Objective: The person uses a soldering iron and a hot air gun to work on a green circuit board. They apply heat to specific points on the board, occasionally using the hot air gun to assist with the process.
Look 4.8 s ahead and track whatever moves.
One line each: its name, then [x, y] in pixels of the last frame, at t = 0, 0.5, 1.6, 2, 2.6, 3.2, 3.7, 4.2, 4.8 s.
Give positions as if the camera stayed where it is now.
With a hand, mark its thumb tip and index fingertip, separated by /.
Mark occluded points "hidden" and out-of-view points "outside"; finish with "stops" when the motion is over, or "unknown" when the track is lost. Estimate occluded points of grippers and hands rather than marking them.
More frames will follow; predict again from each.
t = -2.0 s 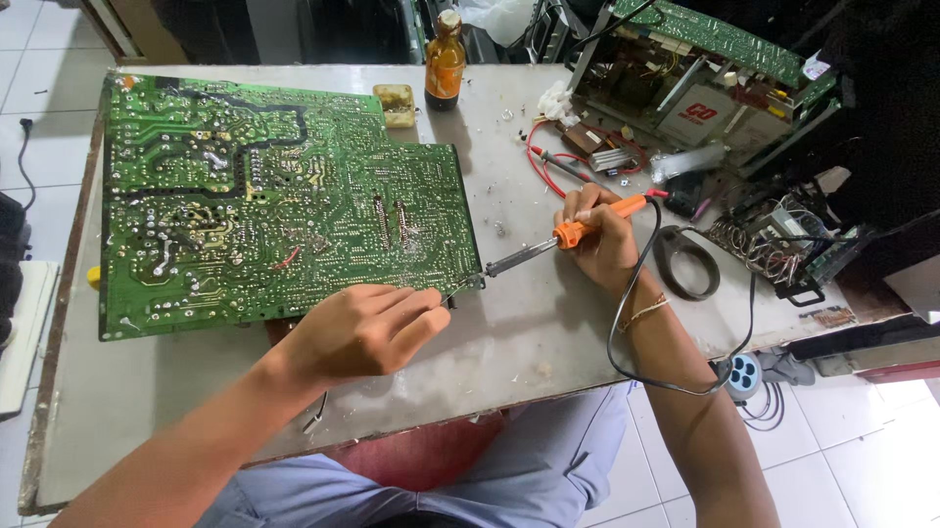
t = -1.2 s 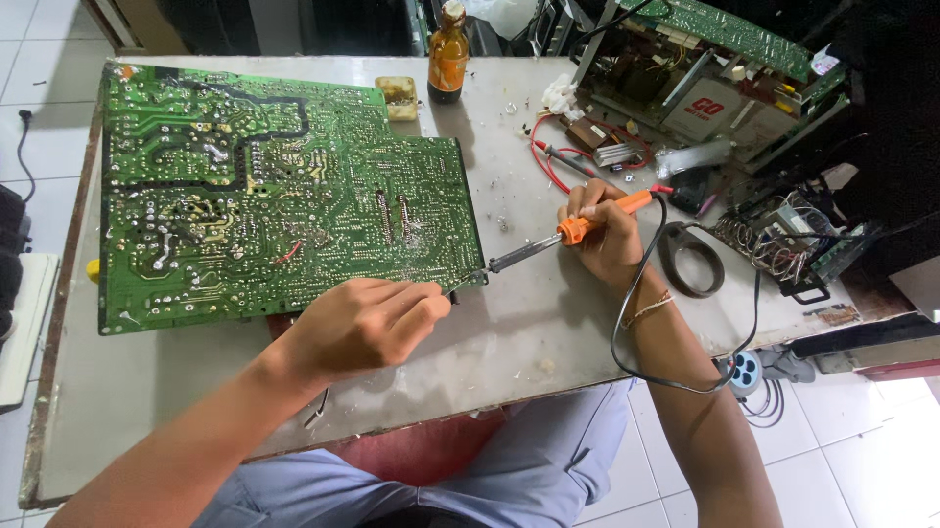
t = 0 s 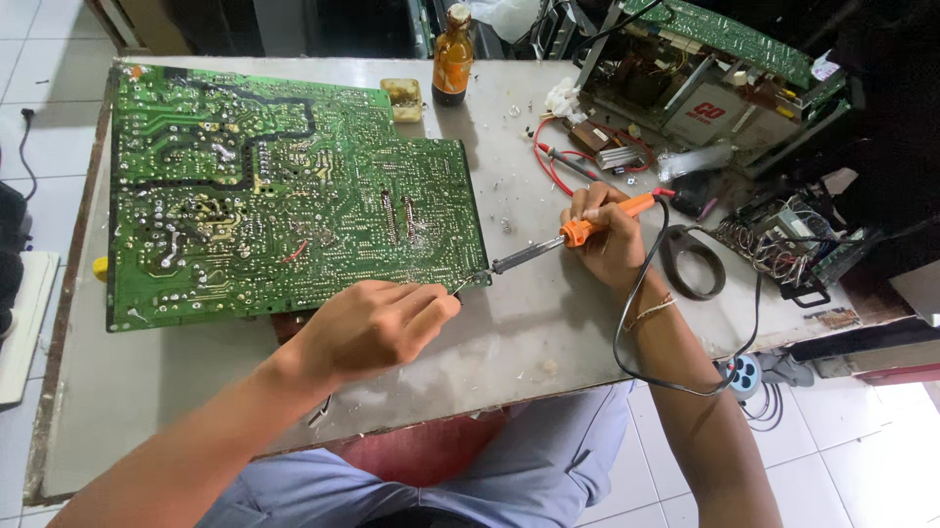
orange soldering iron: [580, 230] [582, 231] [571, 233] [571, 231] [578, 214] stops
thin solder wire: [464, 285] [465, 285] [450, 286] [449, 285] [447, 243] [453, 220] stops
left hand: [431, 297]/[431, 320] [432, 300]/[432, 320] [408, 294]/[414, 314] [407, 292]/[412, 315] [411, 251]/[410, 279] [422, 219]/[427, 224] [423, 220]/[423, 236] stops
right hand: [589, 218]/[592, 220] [589, 217]/[592, 218] [582, 218]/[581, 221] [584, 217]/[584, 222] [598, 200]/[599, 205] stops

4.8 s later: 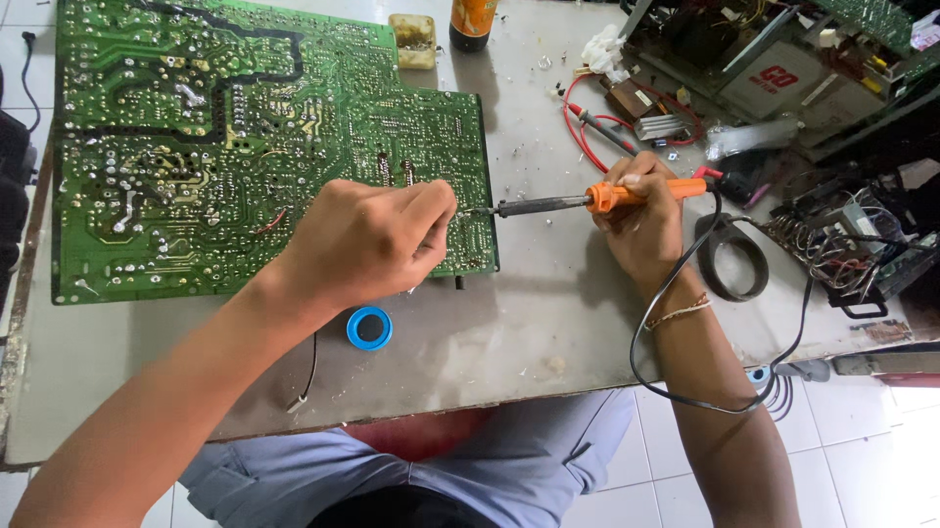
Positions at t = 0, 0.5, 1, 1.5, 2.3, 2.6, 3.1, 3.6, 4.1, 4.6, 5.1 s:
thin solder wire: [467, 213] [468, 214] [469, 212] [468, 207] [461, 217] [441, 211] [426, 210] [424, 213] stops
left hand: [419, 209]/[422, 233] [420, 208]/[425, 234] [423, 205]/[432, 225] [425, 205]/[432, 222] [429, 207]/[436, 221] [414, 198]/[416, 220] [407, 202]/[408, 213] [404, 202]/[405, 217] [405, 203]/[404, 219] [397, 209]/[406, 220] [402, 215]/[406, 221]

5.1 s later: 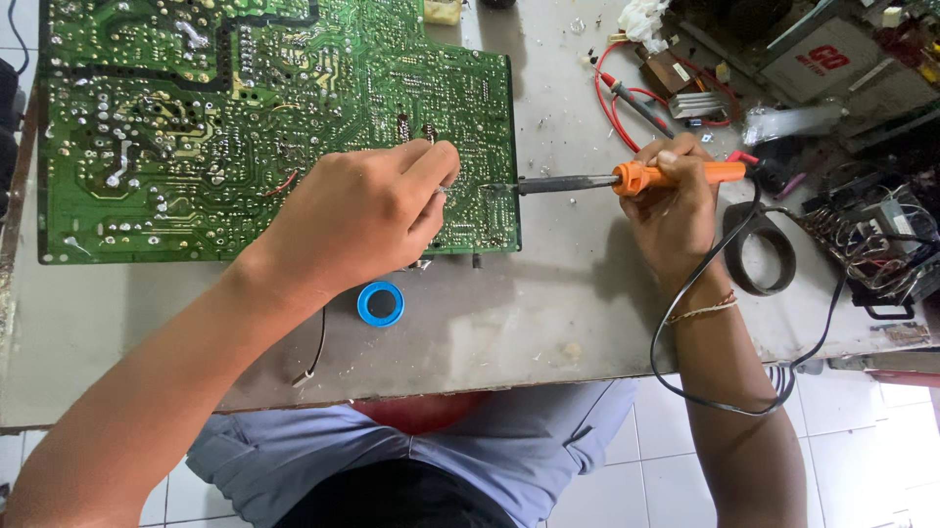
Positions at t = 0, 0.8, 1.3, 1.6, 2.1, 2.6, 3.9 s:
orange soldering iron: [629, 179] [623, 173] [620, 166] [624, 164] stops
thin solder wire: [448, 191] [460, 186] [440, 178] [441, 177] [439, 162] [439, 148] [441, 145]
left hand: [425, 184]/[430, 191] [431, 206]/[425, 203] [449, 248]/[427, 209] [453, 259]/[421, 229] [459, 238]/[421, 199] [461, 245]/[430, 164] [469, 250]/[437, 163]
right hand: [663, 158]/[664, 166] [656, 153]/[659, 163] [642, 145]/[650, 154] [646, 142]/[659, 155] [648, 133]/[661, 150] stops

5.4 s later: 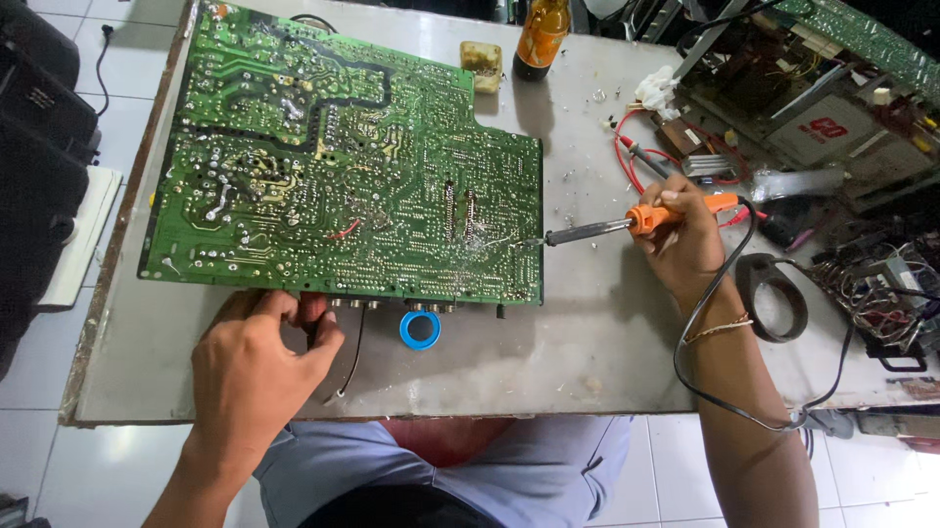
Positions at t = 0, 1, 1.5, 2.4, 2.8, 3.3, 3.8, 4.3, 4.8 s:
red and black desoldering pump: [310, 312] [248, 403] [180, 436] [492, 416] [533, 330] [478, 61] [453, 67] [484, 73] [473, 52]
left hand: [324, 324]/[300, 326] [248, 458]/[280, 347] [199, 403]/[211, 466] [476, 370]/[508, 354] [538, 362]/[547, 342] outside/[491, 48] outside/[472, 50] outside/[525, 6] outside/[458, 85]

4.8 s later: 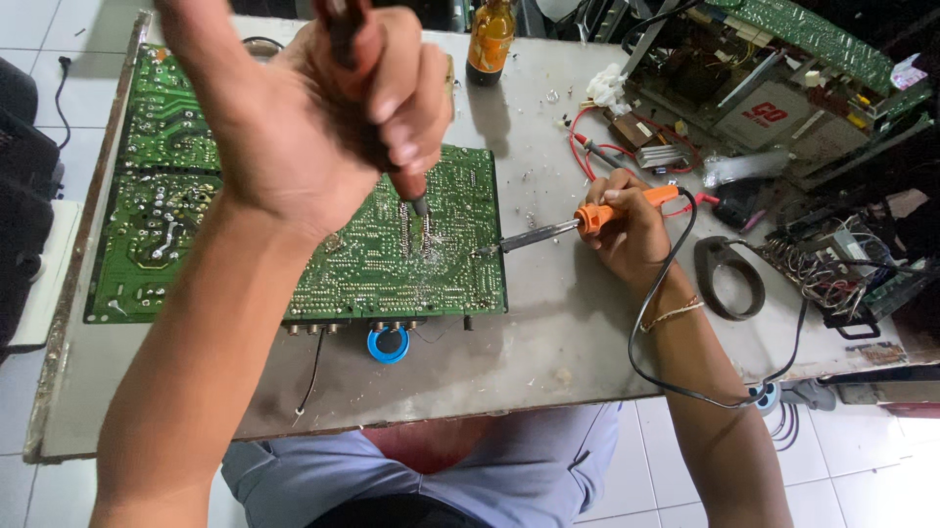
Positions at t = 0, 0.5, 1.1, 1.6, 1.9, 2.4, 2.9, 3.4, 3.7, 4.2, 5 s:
orange soldering iron: [592, 219] [590, 217] [590, 218] [590, 216] [588, 214] [587, 215] [587, 217] [587, 218] [587, 216] [615, 200] [598, 218]
red and black desoldering pump: [367, 91] [343, 104] [448, 145] [498, 220] [478, 218] [472, 256] [474, 284] [472, 294] [477, 301] [493, 231] [320, 148]
left hand: outside/[370, 115] outside/[323, 127] [471, 144]/[475, 92] [507, 253]/[521, 229] [493, 256]/[520, 198] [493, 274]/[500, 254] [492, 299]/[503, 275] [487, 310]/[500, 282] [486, 317]/[502, 287] [508, 249]/[514, 234] [212, 57]/[287, 162]
right hand: [608, 196]/[616, 206] [608, 195]/[619, 208] [608, 197]/[619, 209] [607, 195]/[619, 208] [606, 195]/[618, 208] [604, 196]/[617, 208] [605, 196]/[619, 210] [603, 196]/[616, 209] [604, 196]/[615, 208] [642, 186]/[646, 197] [618, 196]/[630, 211]

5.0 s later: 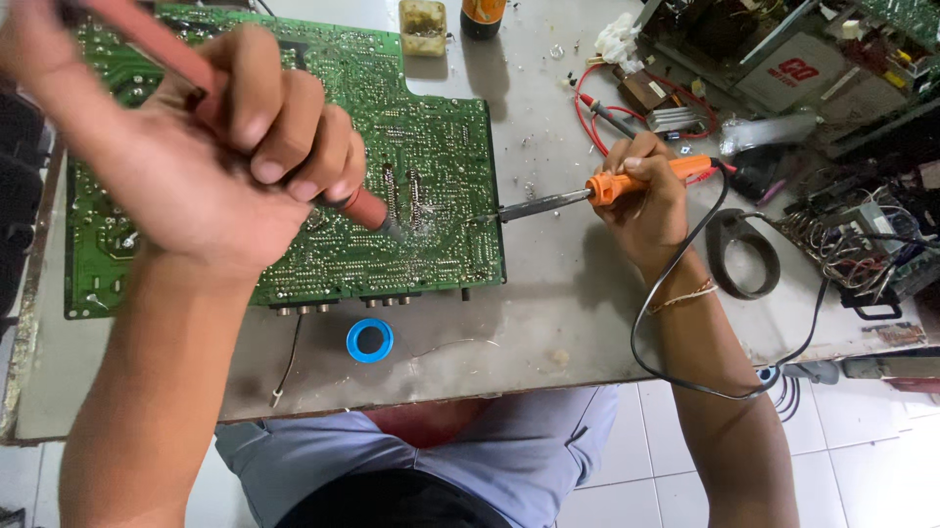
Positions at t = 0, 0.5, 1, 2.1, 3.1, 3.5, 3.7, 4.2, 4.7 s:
orange soldering iron: [604, 188] [602, 186] [599, 186] [599, 184] [634, 166] [611, 184] [607, 184] stops
red and black desoldering pump: [257, 125] [355, 143] [408, 135] [430, 142] [379, 121] [341, 97] [343, 100] [414, 117] [435, 135]
left hand: [54, 9]/[232, 138] [287, 49]/[345, 75] [377, 75]/[406, 39] [440, 159]/[464, 158] [313, 134]/[412, 120] outside/[344, 113] outside/[300, 83] [392, 58]/[425, 40] [437, 133]/[457, 137]
right hand: [627, 164]/[639, 180] [626, 164]/[639, 179] [622, 163]/[638, 177] [621, 164]/[635, 175] [662, 142]/[667, 157] [636, 156]/[644, 171] [632, 159]/[641, 171] [630, 167]/[644, 179] [629, 167]/[643, 180]

